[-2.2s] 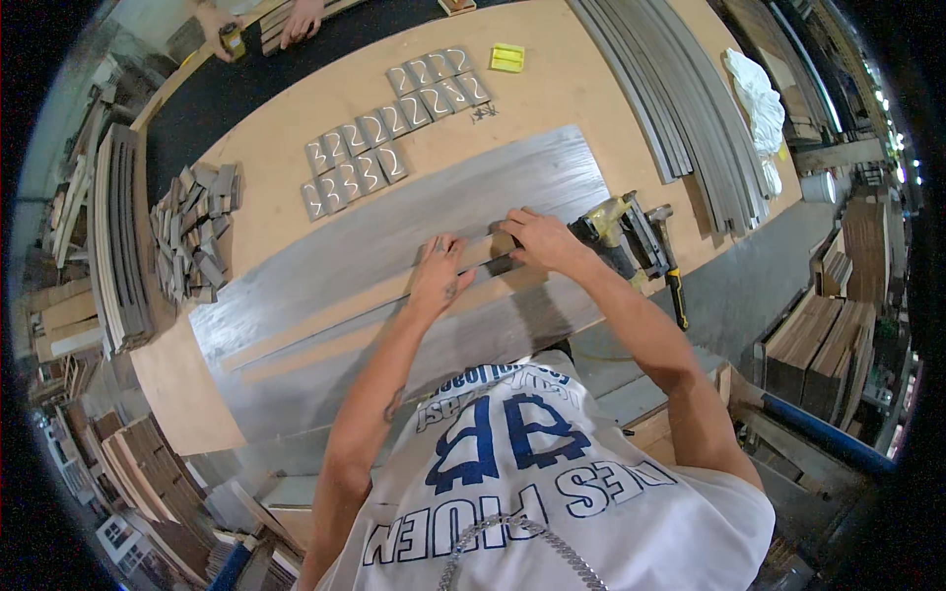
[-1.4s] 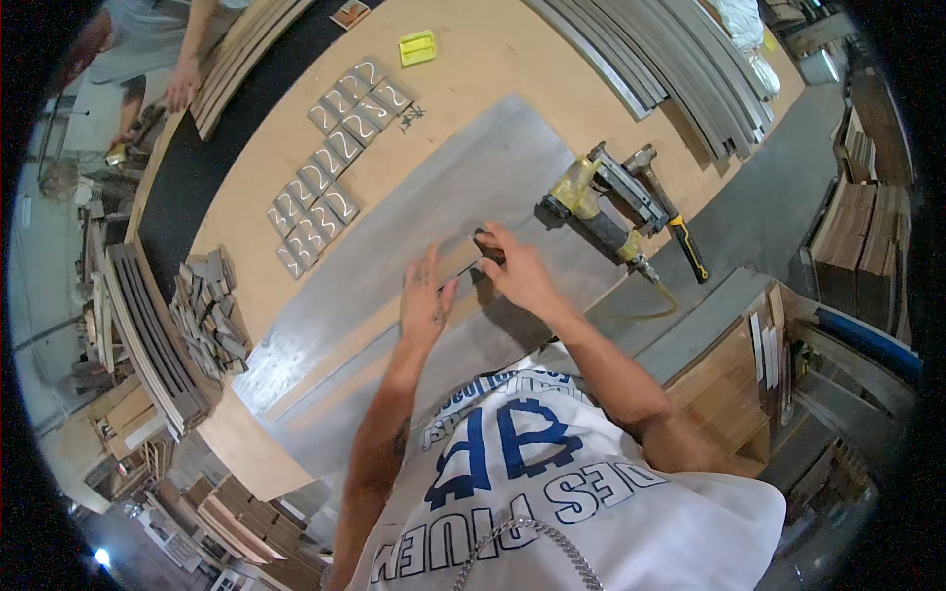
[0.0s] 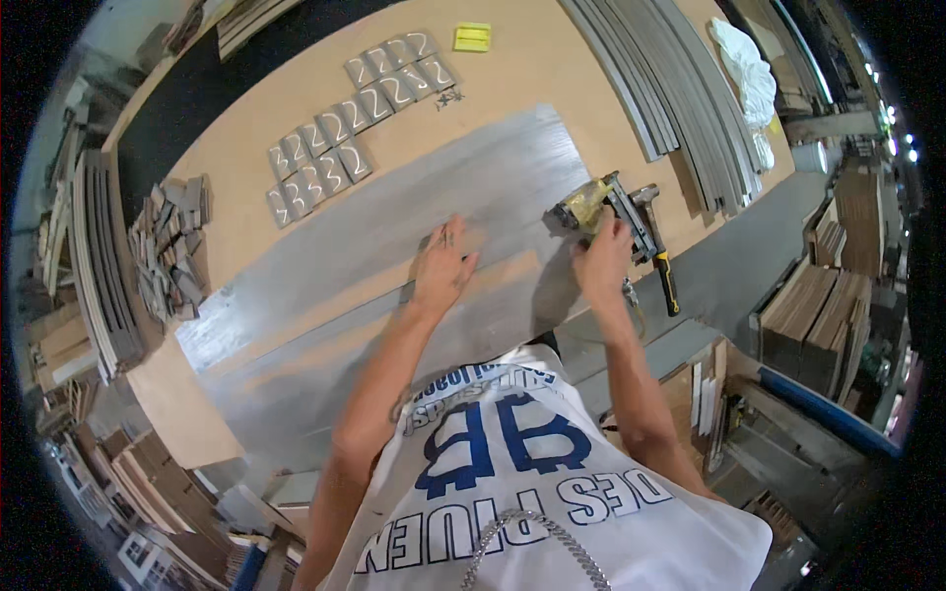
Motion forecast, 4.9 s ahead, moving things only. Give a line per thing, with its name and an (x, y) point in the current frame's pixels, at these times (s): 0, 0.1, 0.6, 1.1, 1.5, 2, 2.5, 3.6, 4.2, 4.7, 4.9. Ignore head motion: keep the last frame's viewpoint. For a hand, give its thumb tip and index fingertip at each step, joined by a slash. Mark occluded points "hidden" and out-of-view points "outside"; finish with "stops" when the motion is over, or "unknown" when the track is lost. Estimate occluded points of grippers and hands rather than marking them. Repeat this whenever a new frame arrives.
yellow pneumatic nail gun: (603, 213) (602, 213) (521, 229) (510, 232) (517, 240) (520, 243) (542, 239) (483, 253) (482, 244) (567, 210) (572, 205)
left hand: (471, 256)/(456, 216) (477, 253)/(460, 214) (475, 255)/(458, 214) (473, 258)/(465, 215) (475, 260)/(470, 221) (474, 259)/(471, 216) (454, 274)/(443, 237) (455, 267)/(445, 242) (459, 267)/(448, 245) (449, 276)/(432, 234) (452, 274)/(441, 227)
right hand: (585, 244)/(613, 208) (585, 236)/(614, 194) (520, 238)/(538, 244) (509, 240)/(530, 250) (512, 253)/(533, 259) (514, 253)/(534, 256) (536, 250)/(544, 243) (473, 267)/(496, 256) (476, 255)/(498, 245) (566, 248)/(580, 200) (572, 236)/(581, 190)

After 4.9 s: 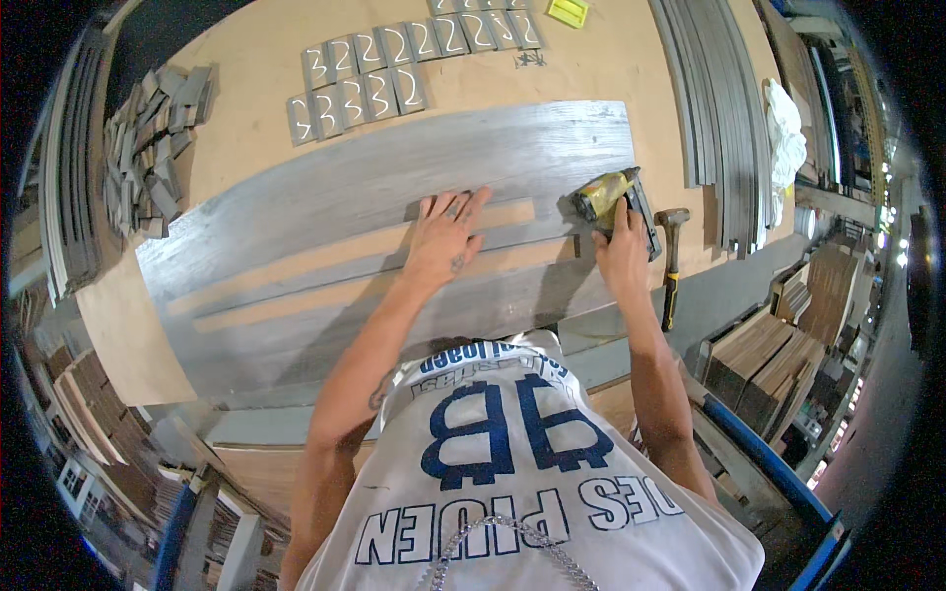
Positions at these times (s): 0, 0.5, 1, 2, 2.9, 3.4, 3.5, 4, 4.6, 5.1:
long gray-edged wood strip: (353, 290) (353, 290) (341, 290) (331, 311) (364, 292) (364, 295) (362, 295) stops
small gray wood block with glue: (409, 89) (409, 89) (422, 85) (537, 262) (548, 276) (543, 276) (541, 277) (540, 277) (530, 275) (530, 275)
left hand: (480, 241)/(484, 189) (488, 249)/(481, 211) (462, 278)/(453, 251) (430, 317)/(432, 279) (474, 295)/(477, 261) (479, 298)/(479, 263) (485, 296)/(483, 261) (489, 294)/(484, 259) (485, 293)/(485, 260) (496, 292)/(502, 251)
right hand: (601, 234)/(626, 194) (457, 150)/(474, 116) (423, 112)/(452, 69) (554, 276)/(539, 239) (538, 283)/(535, 253) (534, 287)/(534, 257) (534, 287)/(532, 257) (536, 287)/(533, 258) (537, 281)/(535, 262) (536, 277)/(534, 264)

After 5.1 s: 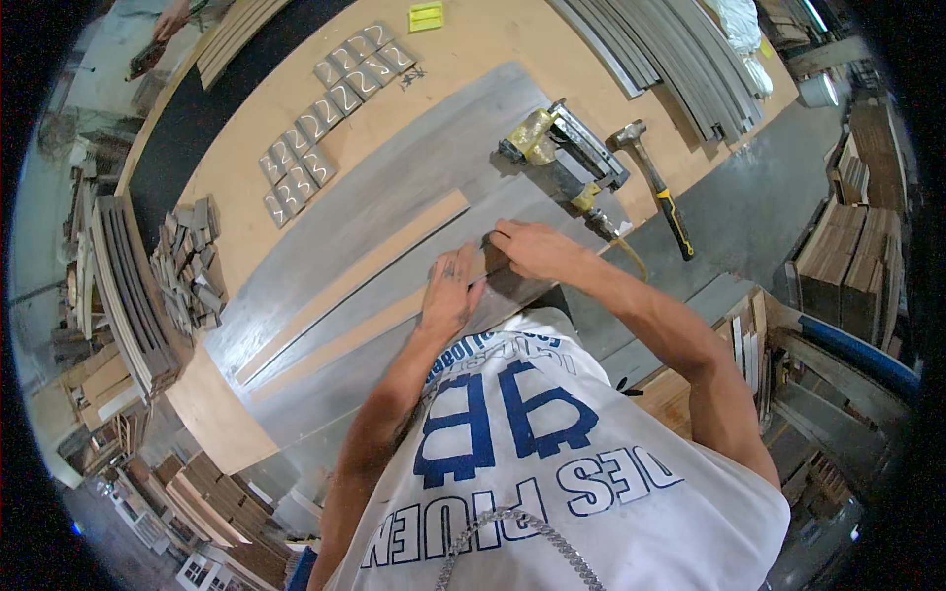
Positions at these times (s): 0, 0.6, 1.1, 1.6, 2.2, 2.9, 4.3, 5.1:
yellow pneumatic nail gun: (557, 154) (557, 154) (557, 154) (557, 154) (557, 154) (559, 233) (539, 273) (505, 274)
long gray-edged wood strip: (370, 325) (370, 328) (375, 327) (374, 329) (369, 331) (365, 335) (361, 334) (357, 341)
small gray wood block with glue: (494, 256) (492, 261) (508, 271) (511, 272) (517, 281) hidden hidden hidden
left hand: (483, 284)/(469, 245) (478, 292)/(463, 253) (487, 282)/(476, 234) (492, 282)/(477, 237) (501, 280)/(482, 239) (505, 278)/(487, 244) (489, 284)/(488, 238) (476, 290)/(470, 258)
right hand: (512, 256)/(504, 244) (514, 277)/(499, 243) (499, 285)/(516, 243) (504, 284)/(515, 243) (516, 292)/(529, 262) (560, 240)/(562, 231) (540, 285)/(550, 272) (505, 287)/(522, 272)

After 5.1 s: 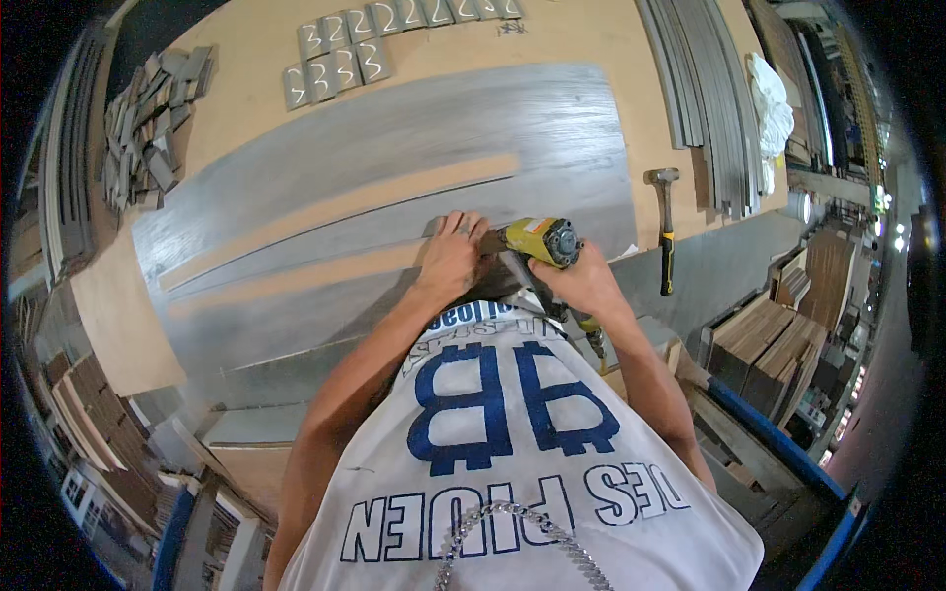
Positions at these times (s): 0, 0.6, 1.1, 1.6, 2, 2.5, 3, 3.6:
yellow pneumatic nail gun: (542, 253) (536, 253) (531, 265) (595, 196) stops
long gray-edged wood strip: (327, 210) (327, 210) (327, 210) (327, 210) (327, 210) (319, 216) (317, 243) (368, 49)
long gray-edged wood strip: (328, 273) (326, 275) (327, 273) (347, 276) (343, 266) (324, 245) (309, 283) (420, 86)
left hand: (480, 257)/(486, 224) (476, 262)/(485, 224) (481, 264)/(486, 222) (453, 272)/(449, 241) (451, 267)/(443, 231) (432, 230)/(407, 177) (361, 271)/(395, 250) (282, 314)/(300, 256)
right hand: (535, 265)/(546, 256) (530, 268)/(540, 255) (528, 280)/(546, 268) (582, 237)/(598, 201) (563, 233)/(582, 194) (503, 203)/(499, 142) (525, 259)/(515, 193) (527, 223)/(503, 129)

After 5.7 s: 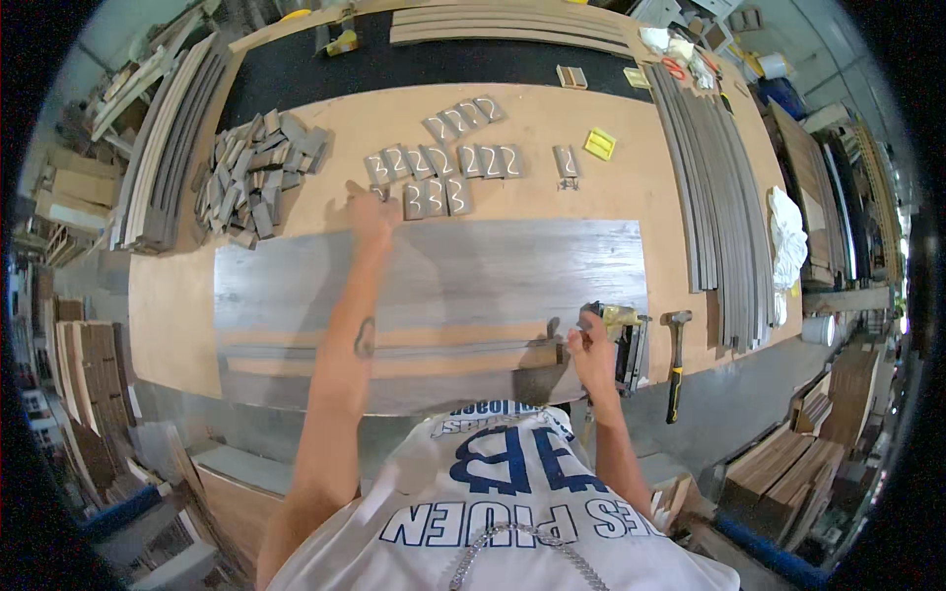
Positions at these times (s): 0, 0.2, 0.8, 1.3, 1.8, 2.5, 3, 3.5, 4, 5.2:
small gray wood block with glue: (380, 194) (456, 248) (534, 329) (533, 334) (566, 375) (565, 397) (564, 400) (560, 386) (587, 356) (543, 321)
left hand: (396, 201)/(358, 184) (456, 256)/(429, 194) (538, 347)/(528, 280) (536, 330)/(511, 292) (546, 309)/(549, 317) (564, 357)/(554, 357) (531, 378)/(544, 359) (542, 405)/(575, 344) (571, 365)/(576, 322) (497, 341)/(495, 311)
right hand: (573, 334)/(585, 316) (547, 336)/(563, 305) (531, 371)/(542, 325) (535, 368)/(536, 334) (613, 394)/(568, 365) (610, 421)/(563, 391) (611, 422)/(556, 395) (612, 389)/(555, 377) (590, 387)/(603, 354) (543, 335)/(543, 309)

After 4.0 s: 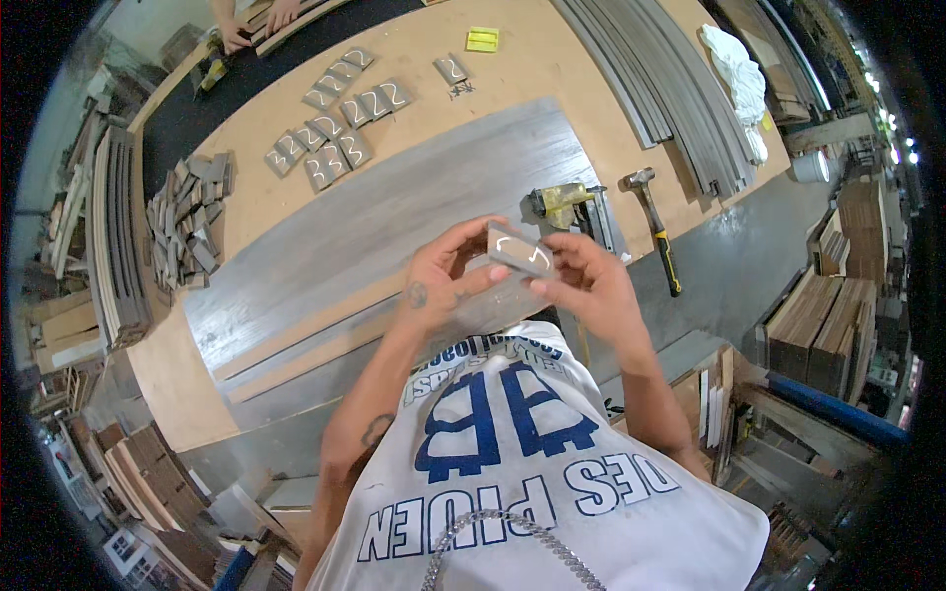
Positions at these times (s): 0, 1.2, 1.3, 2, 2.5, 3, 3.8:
small gray wood block with glue: (520, 251) (490, 235) (491, 236) (491, 235) (481, 238) (483, 240) (490, 242)
left hand: (500, 268)/(493, 220) (449, 273)/(437, 244) (449, 272)/(436, 243) (454, 270)/(440, 241) (450, 272)/(437, 242) (453, 271)/(439, 238) (466, 262)/(457, 218)
right hand: (537, 285)/(544, 244) (497, 250)/(486, 224) (497, 250)/(484, 224) (495, 251)/(482, 222) (491, 248)/(477, 224) (489, 253)/(477, 214) (483, 254)/(499, 218)

